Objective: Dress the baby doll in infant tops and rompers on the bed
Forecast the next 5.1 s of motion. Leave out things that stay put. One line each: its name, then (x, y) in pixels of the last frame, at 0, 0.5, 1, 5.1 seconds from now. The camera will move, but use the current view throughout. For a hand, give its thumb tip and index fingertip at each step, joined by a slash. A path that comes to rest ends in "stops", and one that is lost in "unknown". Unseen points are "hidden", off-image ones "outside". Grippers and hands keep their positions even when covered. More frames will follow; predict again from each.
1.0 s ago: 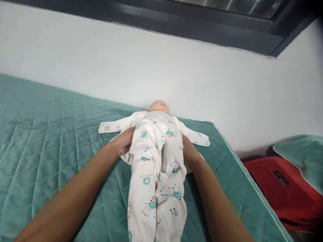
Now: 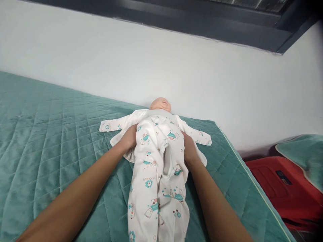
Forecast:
left hand: (147, 132)/(150, 130) (147, 130)/(150, 127) (147, 119)/(151, 118) unknown
right hand: (174, 136)/(170, 134) (178, 135)/(177, 134) (175, 128)/(176, 126) (181, 138)/(180, 134)

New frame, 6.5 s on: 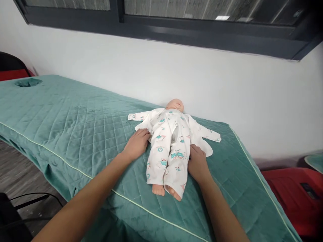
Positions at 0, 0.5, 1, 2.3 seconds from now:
left hand: (146, 139)/(152, 137) (144, 140)/(147, 142) (160, 112)/(161, 111) (161, 111)/(160, 112)
right hand: (184, 154)/(182, 152) (189, 151)/(187, 154) (188, 118)/(188, 118) (185, 116)/(186, 121)

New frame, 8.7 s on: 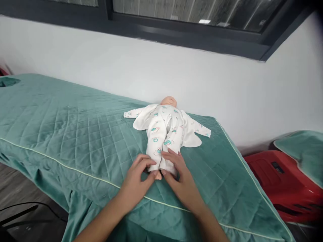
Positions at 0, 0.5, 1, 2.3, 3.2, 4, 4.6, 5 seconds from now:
white printed baby pants: (165, 139) (165, 139) (165, 140) (167, 140) (168, 146) stops
left hand: (154, 170)/(157, 165) (150, 168)/(154, 166) (144, 177)/(147, 174) (162, 171)/(168, 168) (151, 138)/(154, 134) (154, 138)/(156, 134) (151, 138)/(155, 136) (154, 143)/(153, 145)
right hand: (165, 170)/(163, 157) (164, 167)/(159, 166) (162, 176)/(155, 174) (178, 175)/(176, 177) (183, 147)/(176, 144) (187, 145)/(183, 148) (191, 145)/(188, 147) (191, 148)/(186, 151)

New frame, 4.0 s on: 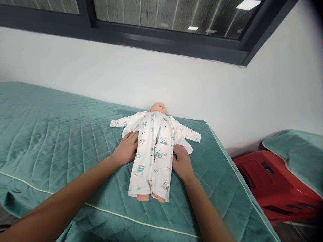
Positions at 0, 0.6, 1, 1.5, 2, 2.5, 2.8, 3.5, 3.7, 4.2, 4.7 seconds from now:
white printed baby top: (135, 124) (135, 124) (133, 127) (133, 130) (134, 132) (132, 131) (132, 132) (136, 131) (148, 126) (154, 135) (156, 136)
left hand: (141, 147)/(143, 142) (136, 148)/(141, 145) (139, 153)/(139, 155) (122, 135)/(116, 133) (123, 134)/(117, 134) (111, 129)/(111, 132) (113, 130)/(113, 132) (123, 127)/(125, 127) (144, 127)/(148, 128) (154, 112)/(154, 113) (156, 112)/(156, 115)
right hand: (174, 153)/(171, 156) (178, 153)/(175, 155) (179, 156)/(174, 159) (190, 152)/(185, 149) (186, 148)/(189, 150) (186, 148)/(188, 149) (189, 144)/(192, 146) (170, 120)/(168, 126) (166, 109)/(167, 116) (163, 116)/(165, 118) (166, 112)/(165, 115)

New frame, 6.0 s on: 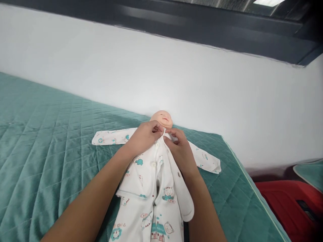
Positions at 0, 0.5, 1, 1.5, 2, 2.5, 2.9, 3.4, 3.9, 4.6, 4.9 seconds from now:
white printed baby top: (156, 160) (156, 161) (155, 161) (155, 161) (155, 161) (154, 158) (153, 162) (154, 164) stops
left hand: (162, 132)/(164, 133) (163, 134)/(167, 130) (160, 136)/(165, 131) (163, 132)/(166, 139) (162, 130)/(161, 136) (162, 132)/(162, 138) (157, 131)/(162, 131) (157, 151)/(157, 151) (165, 155)/(162, 158) (160, 155)/(159, 152) (159, 154)/(157, 155)
right hand: (166, 137)/(164, 132) (164, 139)/(165, 133) (162, 138)/(165, 135) (167, 134)/(164, 138) (168, 134)/(164, 135) (168, 136)/(163, 133) (164, 161)/(167, 150) (162, 160)/(164, 160) (160, 163)/(164, 160) (169, 154)/(166, 155) (160, 156)/(160, 153)

